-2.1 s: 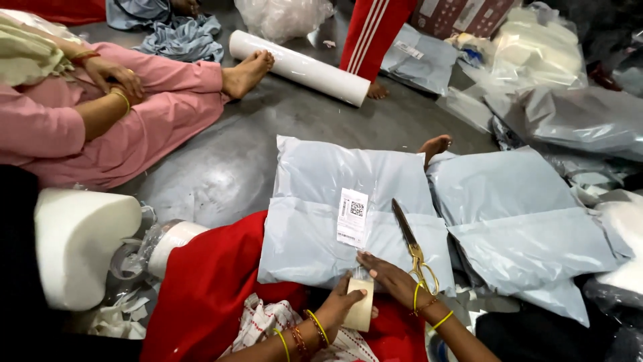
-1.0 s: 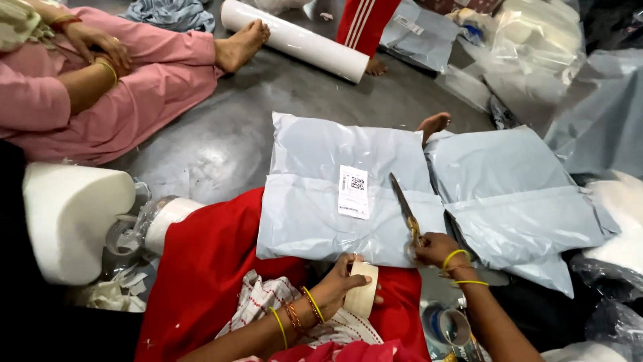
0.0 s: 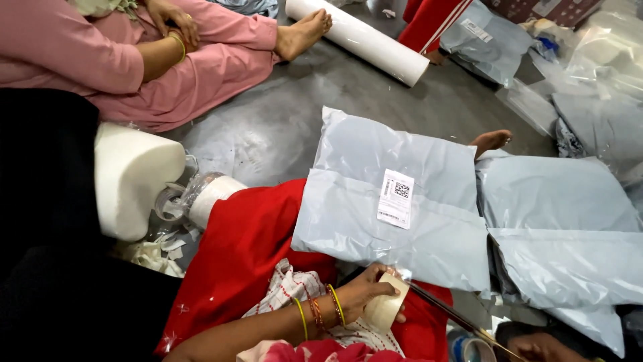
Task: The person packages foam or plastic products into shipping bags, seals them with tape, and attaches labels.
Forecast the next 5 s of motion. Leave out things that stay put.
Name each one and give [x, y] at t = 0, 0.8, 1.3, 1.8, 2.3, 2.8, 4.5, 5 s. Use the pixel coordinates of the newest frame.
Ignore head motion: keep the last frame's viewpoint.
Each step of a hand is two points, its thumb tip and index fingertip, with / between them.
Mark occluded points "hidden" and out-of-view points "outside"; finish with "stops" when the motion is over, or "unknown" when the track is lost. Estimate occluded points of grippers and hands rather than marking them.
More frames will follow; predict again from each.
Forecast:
roll of clear tape: [387, 301] [401, 287] [392, 286] [390, 287] [381, 285] [381, 303] [404, 296] [383, 300]
gold-handled scissors: hidden [451, 229] [451, 229] [451, 229] [451, 229] [454, 233] hidden [501, 335]
left hand: [396, 294]/[396, 278] [404, 294]/[405, 257] [399, 298]/[382, 250] [394, 286]/[372, 250] [388, 274]/[379, 259] [383, 272]/[397, 285] [411, 292]/[415, 269] [390, 300]/[400, 287]

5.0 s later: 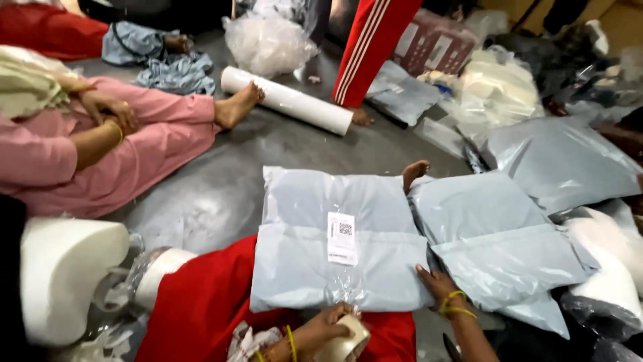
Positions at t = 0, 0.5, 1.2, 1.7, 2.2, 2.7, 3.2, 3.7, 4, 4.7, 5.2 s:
roll of clear tape: [344, 339] [345, 329] [348, 316] [342, 324] [336, 324] [327, 327] [325, 285] [287, 250] [286, 247] [332, 255] [327, 251]
grey shipping bag: [340, 239] [358, 220] [506, 31] [459, 60] [427, 81] stops
grey shipping bag: [494, 236] [494, 236] [494, 236] [494, 216] [500, 214] [431, 225] [310, 227] [314, 242] [332, 244] [335, 234] [335, 234]
right hand: [418, 269]/[422, 275] [464, 254]/[450, 250] [526, 68]/[517, 73] [489, 263]/[519, 272] [495, 249]/[490, 245] [362, 286]/[369, 277] [388, 261]/[397, 244] [383, 270]/[392, 271] [410, 259]/[413, 261] [374, 213]/[356, 209] [340, 243]/[337, 229]

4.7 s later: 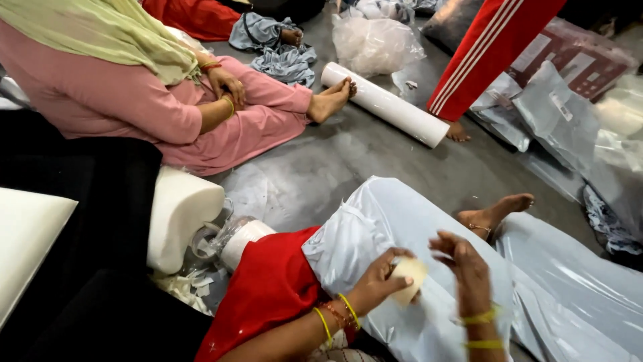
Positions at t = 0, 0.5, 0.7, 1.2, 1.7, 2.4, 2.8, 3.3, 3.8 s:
roll of clear tape: [407, 281] [399, 272] [398, 274] [399, 274] [393, 273] [369, 212] [331, 182] [325, 197] [322, 197]
left hand: [410, 282]/[413, 262] [399, 279]/[406, 257] [400, 279]/[405, 256] [399, 280]/[404, 258] [398, 274]/[402, 274] [360, 197]/[375, 201] [326, 172]/[332, 168] [316, 188]/[328, 184] [314, 187]/[324, 183]
right hand: [462, 250]/[441, 239] [415, 269]/[413, 252] [411, 267]/[413, 266] [404, 275]/[407, 271] [408, 266]/[408, 265] [405, 281]/[421, 260] [405, 280]/[421, 260] [402, 279]/[417, 260] [414, 269]/[427, 253]

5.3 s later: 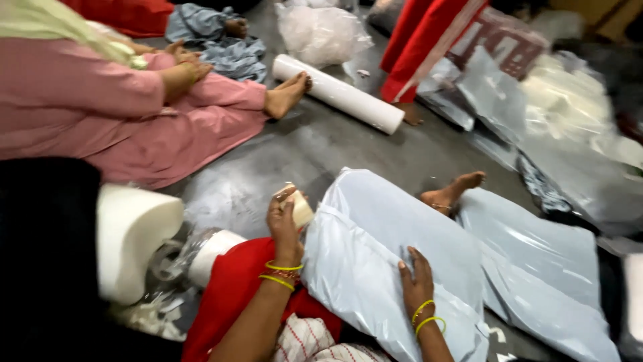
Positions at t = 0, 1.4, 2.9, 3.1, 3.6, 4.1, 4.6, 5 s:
roll of clear tape: [294, 205] [300, 208] [302, 207] [299, 204] [311, 206] [372, 288] [397, 317] [370, 338]
white shipping label: hidden hidden [461, 308] [461, 308] [443, 306] [414, 264] [406, 262] [406, 262]
left hand: [291, 198]/[291, 189] [291, 195]/[307, 199] [289, 195]/[299, 192] [284, 192]/[294, 189] [295, 192]/[305, 189] [374, 268]/[385, 263] [405, 314]/[394, 279] [384, 330]/[379, 308]
right hand: [402, 263]/[411, 248] [398, 264]/[406, 249] [359, 297]/[352, 298] [370, 322]/[363, 312] [446, 286]/[454, 270] [431, 262]/[435, 247] [421, 255]/[419, 254] [410, 210]/[412, 208]

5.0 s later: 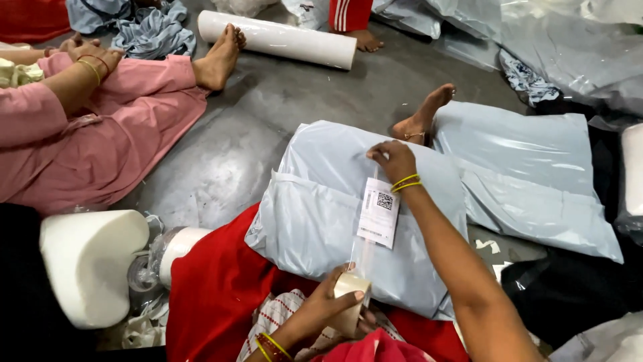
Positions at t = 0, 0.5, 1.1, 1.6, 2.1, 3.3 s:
gold-handled scissors: hidden hidden hidden [513, 321] [513, 318] [461, 314]
left hand: [358, 294]/[355, 269] [359, 292]/[353, 276] [357, 288]/[355, 273] [358, 283]/[354, 271] [348, 274]/[359, 270] [350, 286]/[354, 270]
right hand: [370, 157]/[372, 153] [369, 176]/[372, 152] [400, 260]/[381, 248] [525, 321]/[527, 321] [525, 341]/[523, 336] [510, 342]/[490, 326]

